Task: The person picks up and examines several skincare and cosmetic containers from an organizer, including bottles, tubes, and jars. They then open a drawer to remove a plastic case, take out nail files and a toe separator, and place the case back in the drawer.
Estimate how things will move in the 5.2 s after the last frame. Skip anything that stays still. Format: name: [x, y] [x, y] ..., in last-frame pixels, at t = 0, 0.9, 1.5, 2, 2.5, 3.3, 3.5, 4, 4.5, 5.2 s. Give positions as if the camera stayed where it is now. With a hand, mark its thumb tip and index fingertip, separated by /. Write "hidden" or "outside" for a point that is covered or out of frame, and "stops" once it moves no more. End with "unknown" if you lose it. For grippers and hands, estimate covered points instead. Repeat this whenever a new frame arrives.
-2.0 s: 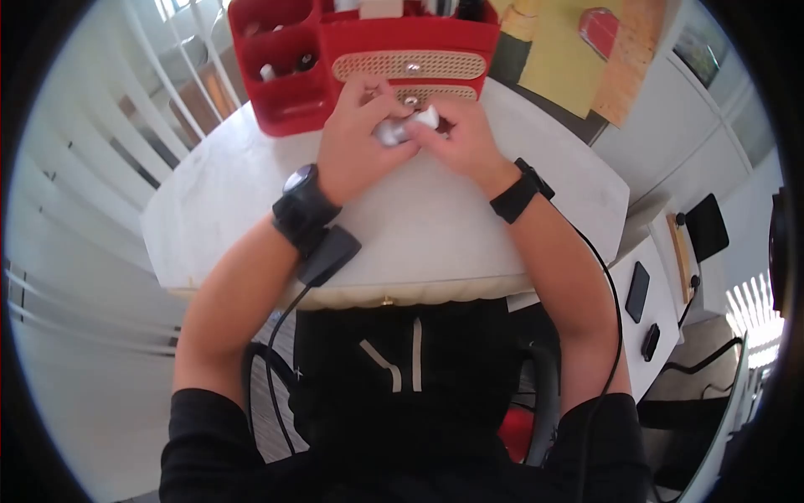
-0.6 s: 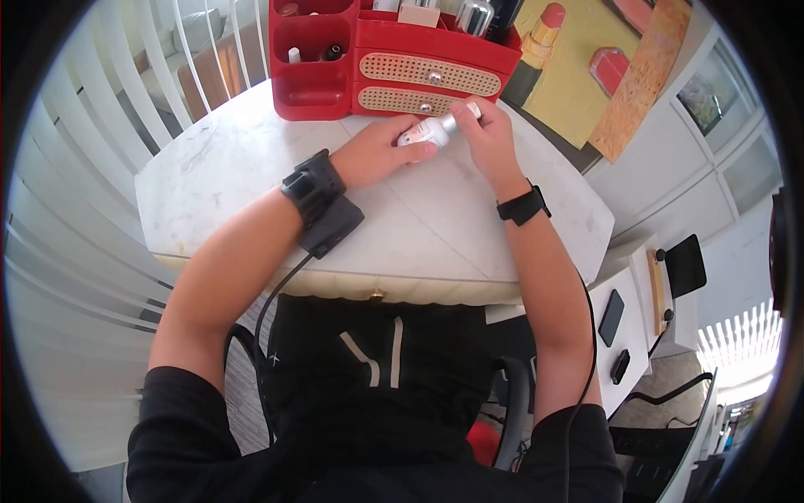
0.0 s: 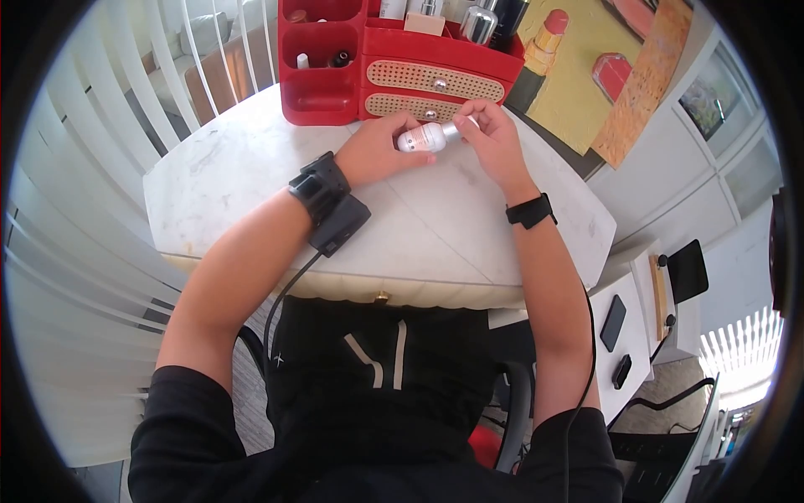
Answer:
right hand: [456, 118]/[459, 115] [452, 126]/[455, 120] [453, 127]/[455, 122] [451, 126]/[453, 120] [451, 124]/[454, 114] [462, 126]/[462, 108] [469, 122]/[469, 103] [449, 129]/[449, 122] [445, 127]/[447, 135] [445, 123]/[449, 136]

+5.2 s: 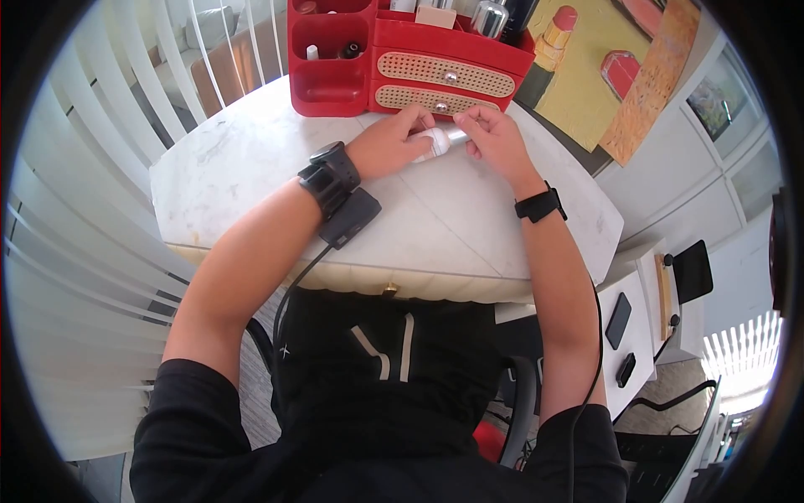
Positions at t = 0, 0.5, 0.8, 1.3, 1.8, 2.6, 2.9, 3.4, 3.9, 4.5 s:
small white bottle with silver cap: [438, 140] [443, 140] [446, 140] [446, 142] [445, 140] [425, 68] outside [409, 1] hidden hidden
square peach foundation bottle: [436, 15] [436, 15] [436, 15] [436, 15] [436, 15] [436, 15] [436, 15] [436, 15] [436, 15] [450, 3]
left hand: [432, 149]/[425, 127] [437, 156]/[433, 113] [436, 149]/[434, 111] [438, 150]/[434, 109] [439, 159]/[442, 112] [415, 92]/[406, 43] outside [414, 16]/outside outside outside
right hand: [456, 116]/[459, 129] [460, 117]/[462, 123] [462, 117]/[463, 117] [463, 119]/[463, 117] [463, 120]/[463, 118] [504, 99]/[504, 90] [491, 102]/[497, 95] [488, 104]/[498, 96] [485, 105]/[494, 102] [485, 108]/[491, 108]

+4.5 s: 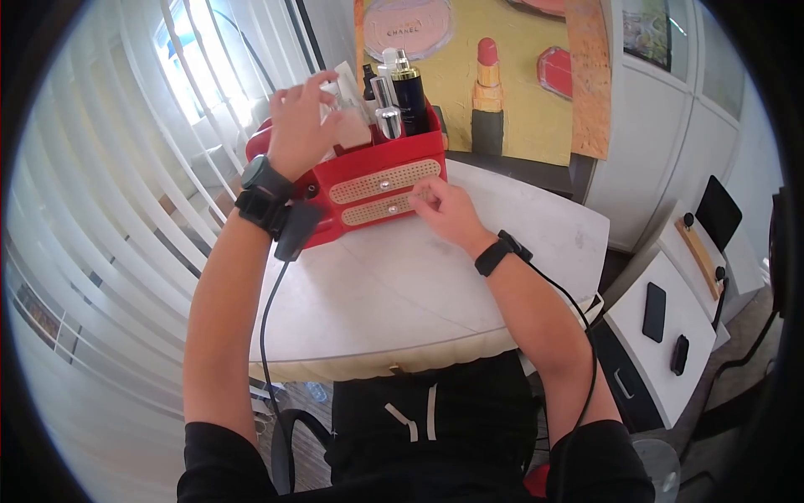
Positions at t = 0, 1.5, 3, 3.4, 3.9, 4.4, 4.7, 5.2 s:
square peach foundation bottle: [350, 130] [392, 233] [397, 240] [395, 241] [392, 240] [387, 233] [385, 235] [388, 240]
left hand: [336, 113]/[336, 80] [394, 248]/[383, 233] [394, 240]/[393, 235] [392, 241]/[394, 235] [397, 248]/[389, 240] [393, 242]/[386, 232] [392, 243]/[384, 232] [389, 235]/[387, 233]
right hand: [414, 201]/[420, 197] [395, 224]/[412, 231] [400, 223]/[398, 219] [404, 227]/[396, 221] [405, 230]/[407, 228] [407, 230]/[401, 218] [404, 229]/[403, 224] [399, 227]/[400, 226]

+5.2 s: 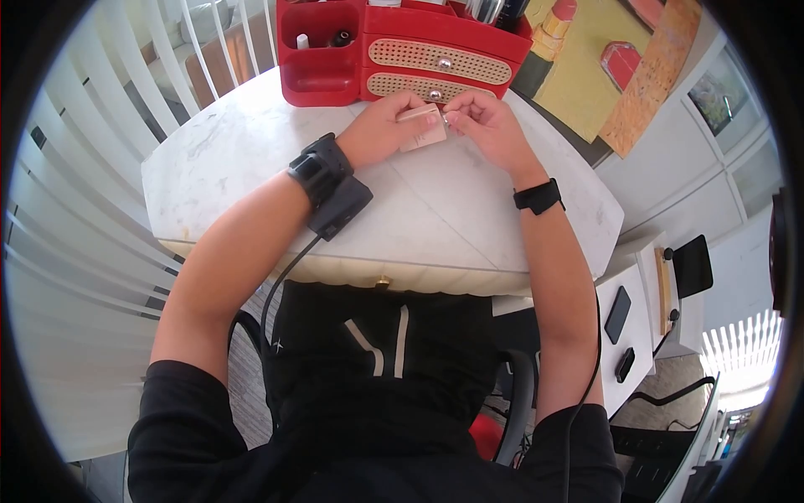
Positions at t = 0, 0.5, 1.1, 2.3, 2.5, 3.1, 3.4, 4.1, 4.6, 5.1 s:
square peach foundation bottle: [422, 126] [419, 117] [426, 121] [428, 32] outside outside [435, 0] stops
left hand: [434, 119]/[426, 117] [435, 123]/[428, 112] [429, 138]/[435, 101] [450, 48]/outside outside outside outside outside outside unknown
right hand: [448, 115]/[447, 114] [447, 116]/[444, 111] [448, 112]/[448, 117] [490, 90]/[482, 106] [489, 89]/[481, 110] [484, 89]/[474, 106] [481, 92]/[473, 106] [478, 93]/[478, 111] stops

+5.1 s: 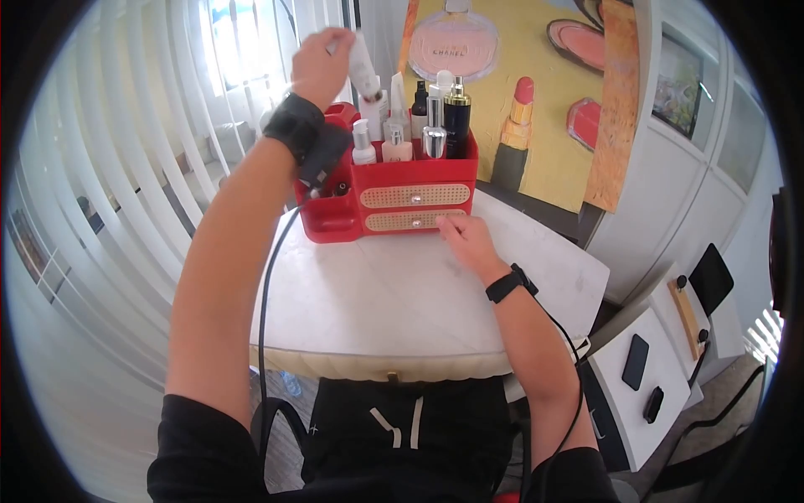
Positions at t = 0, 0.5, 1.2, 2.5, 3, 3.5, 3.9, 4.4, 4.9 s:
white tube with metallic cap: [362, 68] [409, 190] [394, 222] [407, 247] [412, 249] [412, 251] [408, 243] stops
left hand: [347, 37]/[342, 33] [373, 159]/[375, 160] [358, 202]/[356, 203] [400, 262]/[399, 239] [406, 264]/[404, 242] [411, 271]/[413, 248] [406, 261]/[404, 238] stops
right hand: [439, 221]/[448, 234] [450, 206]/[435, 231] [432, 217]/[420, 242] [430, 223]/[431, 221] [434, 220]/[435, 227] stops

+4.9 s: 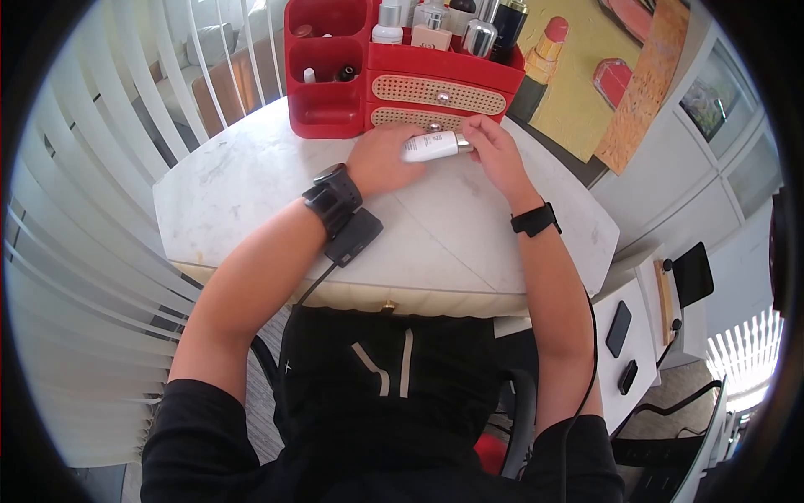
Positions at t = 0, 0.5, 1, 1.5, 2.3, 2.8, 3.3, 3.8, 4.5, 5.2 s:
white tube with metallic cap: [425, 147] [424, 146] [423, 146] [427, 144] [425, 139] [425, 139] [422, 141] [435, 154] [432, 153] outside
left hand: [419, 163]/[422, 137] [420, 164]/[421, 137] [417, 162]/[415, 133] [421, 161]/[422, 139] [416, 158]/[418, 130] [421, 159]/[424, 129] [416, 160]/[417, 127] [429, 173]/[434, 140] [428, 169]/[433, 138] outside
right hand: [465, 126]/[459, 131] [466, 124]/[461, 128] [464, 131]/[459, 130] [472, 145]/[467, 125] [463, 139]/[456, 115] [459, 134]/[455, 127] [464, 129]/[465, 125] [473, 133]/[477, 143] [469, 127]/[464, 146] [491, 118]/[478, 146]

